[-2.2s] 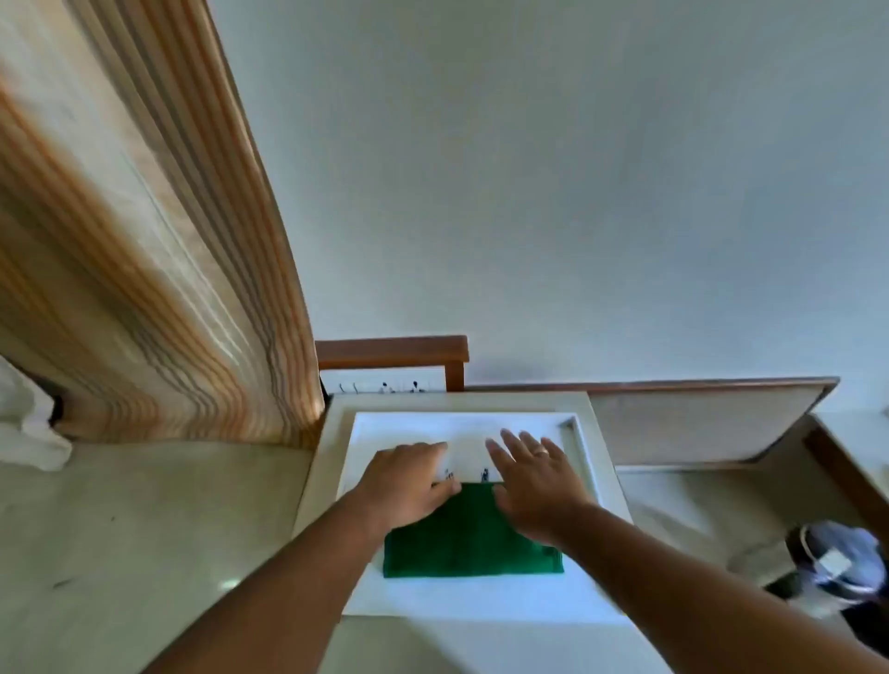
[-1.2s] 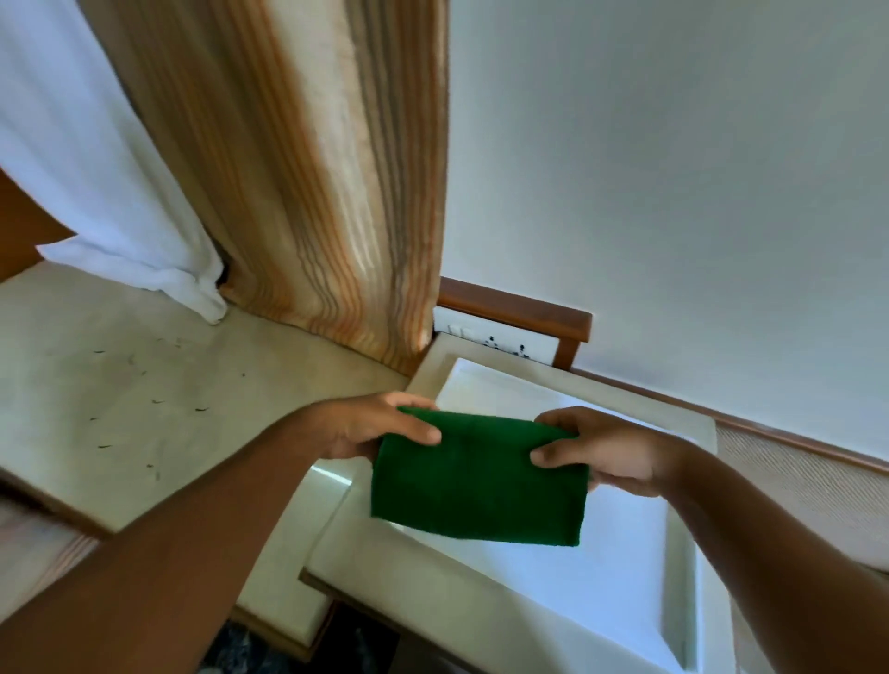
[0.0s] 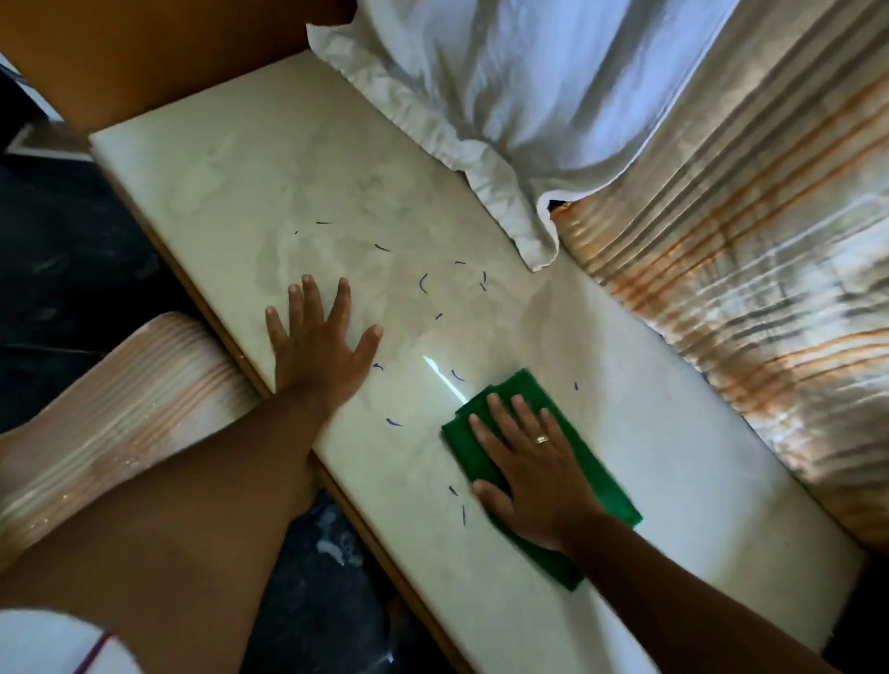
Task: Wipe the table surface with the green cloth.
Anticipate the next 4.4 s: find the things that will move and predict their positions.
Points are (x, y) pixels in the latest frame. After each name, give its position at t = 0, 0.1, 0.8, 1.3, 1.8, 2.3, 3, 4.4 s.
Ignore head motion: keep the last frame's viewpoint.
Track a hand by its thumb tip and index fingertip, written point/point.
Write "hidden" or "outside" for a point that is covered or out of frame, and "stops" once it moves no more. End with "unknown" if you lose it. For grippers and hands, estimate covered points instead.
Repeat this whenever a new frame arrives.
green cloth: (540, 477) (602, 432) (604, 414) (565, 416) (540, 461) (450, 476) (471, 378) (435, 345)
left hand: (375, 327)/(341, 283) (374, 328)/(340, 286) (373, 326)/(338, 284) (374, 326)/(339, 283) (372, 327)/(341, 287) (305, 243)/(299, 202) (306, 244)/(301, 208) (307, 243)/(302, 210)
right hand: (475, 478)/(477, 416) (548, 422)/(558, 373) (559, 384)/(569, 346) (512, 404)/(526, 356) (482, 464)/(482, 413) (397, 472)/(410, 419) (439, 344)/(475, 322) (386, 347)/(394, 310)

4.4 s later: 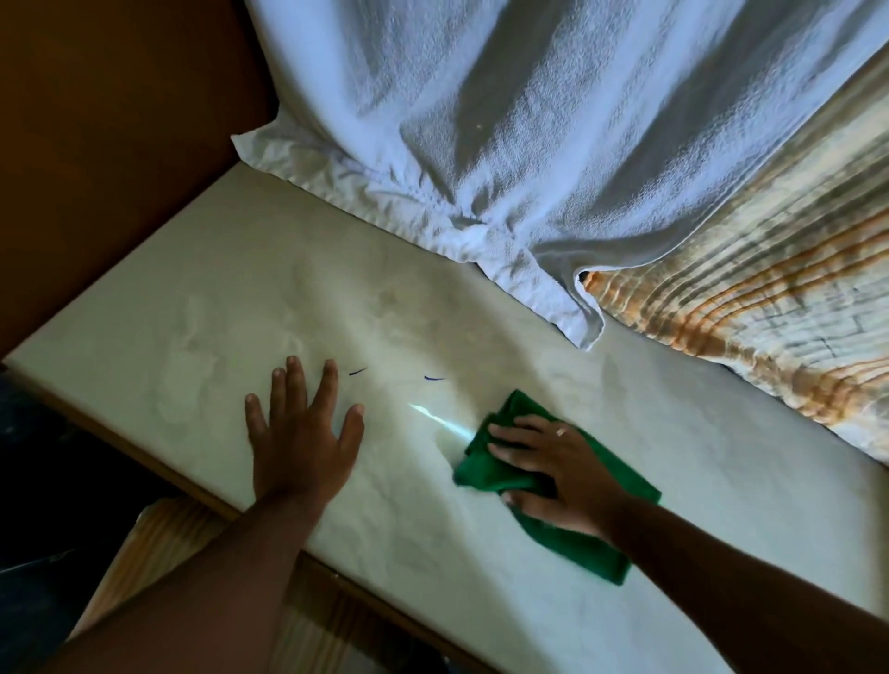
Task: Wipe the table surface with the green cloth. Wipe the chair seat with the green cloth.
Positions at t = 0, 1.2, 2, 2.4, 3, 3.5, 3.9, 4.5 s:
green cloth: (557, 484) (503, 463) (402, 403) (411, 371) (520, 384) (471, 540) (460, 553) outside
left hand: (354, 408)/(325, 365) (276, 380)/(242, 354) (268, 386)/(243, 353) (270, 385)/(242, 352) (270, 387)/(243, 354) (346, 412)/(315, 412) (426, 525)/(387, 509) outside
right hand: (500, 502)/(483, 451) (465, 498)/(430, 455) (352, 424)/(332, 393) (351, 382)/(339, 346) (455, 394)/(455, 345) (524, 530)/(527, 478) (483, 569)/(509, 529) outside

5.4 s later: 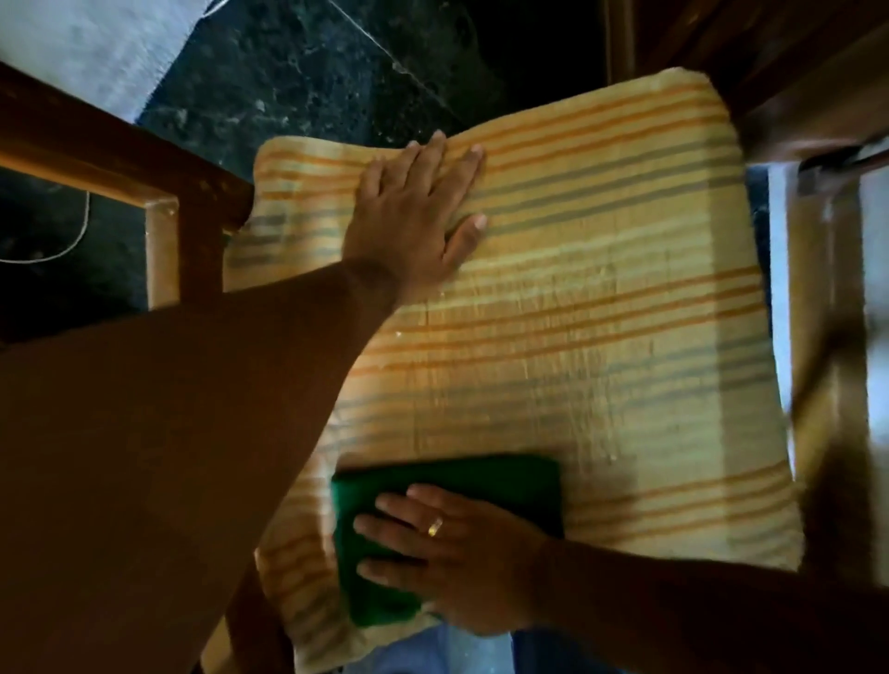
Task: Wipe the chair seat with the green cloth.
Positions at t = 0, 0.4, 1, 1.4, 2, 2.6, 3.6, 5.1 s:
green cloth: (444, 531) (662, 200) (623, 341) (566, 212) (398, 448) (370, 491) (380, 265) (472, 507)
left hand: (477, 215)/(468, 151) (475, 211)/(467, 146) (473, 208)/(459, 143) (353, 287)/(328, 236) (398, 187)/(401, 142) (404, 181)/(409, 137) (374, 407)/(305, 368) (443, 285)/(422, 218)
right hand: (426, 591)/(367, 545) (600, 214)/(606, 139) (574, 391)/(543, 307) (495, 220)/(506, 150) (351, 502)/(323, 442) (333, 540)/(285, 495) (312, 288)/(293, 221) (434, 575)/(405, 490)

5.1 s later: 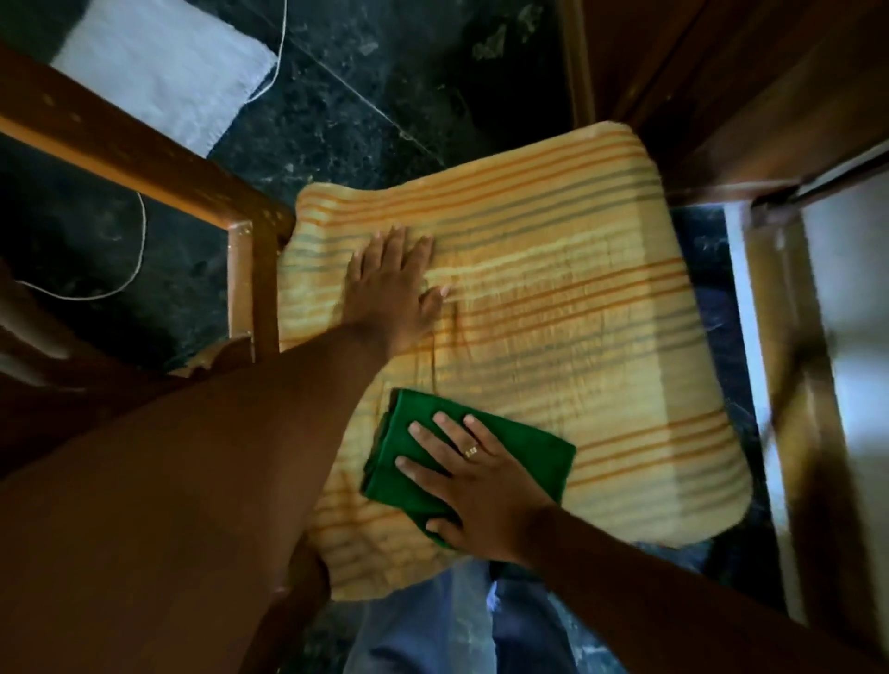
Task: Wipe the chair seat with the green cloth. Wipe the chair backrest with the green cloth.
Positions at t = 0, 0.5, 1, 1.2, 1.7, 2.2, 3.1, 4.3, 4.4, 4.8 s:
green cloth: (465, 466) (474, 482) hidden hidden hidden hidden hidden hidden hidden hidden
left hand: (439, 289)/(422, 241) (447, 438)/(441, 443) unknown
right hand: (435, 521)/(410, 452) (506, 485)/(513, 475) unknown

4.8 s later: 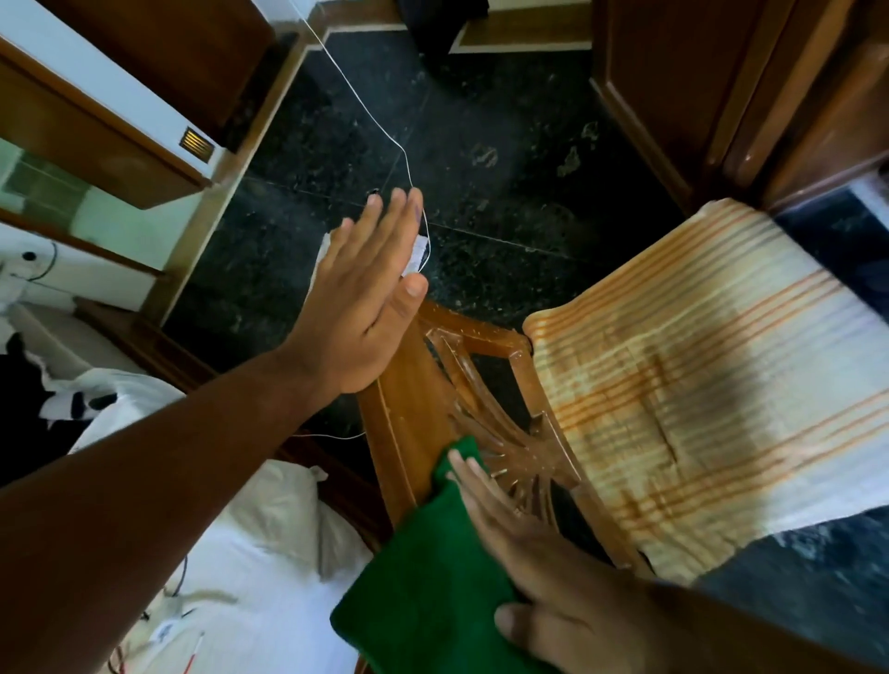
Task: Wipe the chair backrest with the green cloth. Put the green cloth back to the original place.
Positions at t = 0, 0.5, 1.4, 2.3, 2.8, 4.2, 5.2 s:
green cloth: (438, 584) (435, 559) (398, 507) (385, 324) (381, 324) (400, 419) hidden
left hand: (415, 272)/(407, 203) (405, 265)/(393, 192) (392, 474)/(440, 399) (395, 286)/(406, 289) (385, 289)/(404, 294) (332, 358)/(346, 315) unknown
right hand: (455, 577)/(435, 468) (426, 488)/(423, 420) (300, 571)/(489, 430) (341, 562)/(498, 430) (320, 498)/(481, 393) (398, 326)/(455, 320) unknown

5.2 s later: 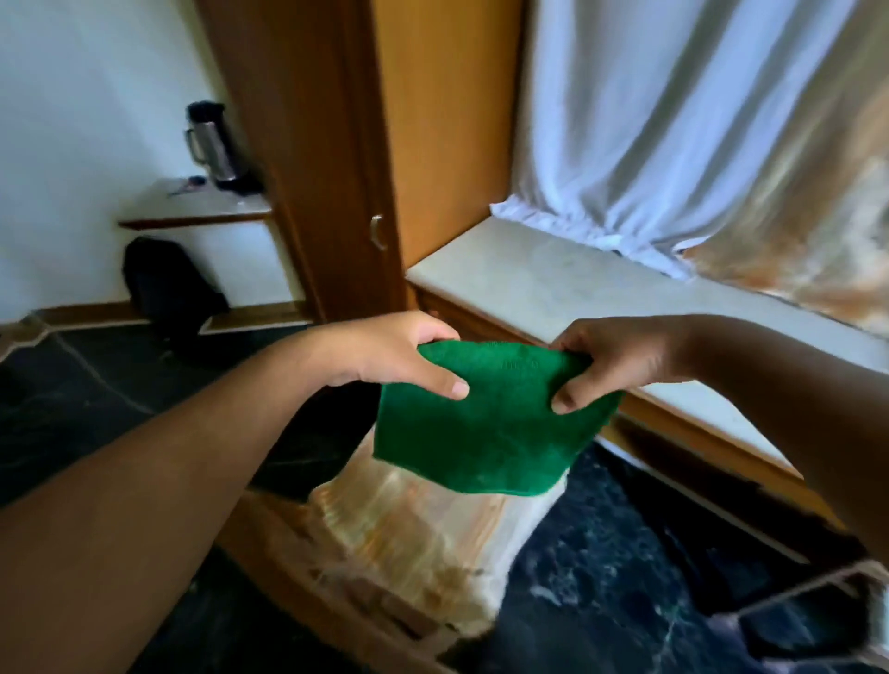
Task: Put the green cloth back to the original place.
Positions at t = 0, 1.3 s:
green cloth: (489, 417) outside
left hand: (460, 391)/(459, 374) outside
right hand: (561, 418)/(550, 399) outside

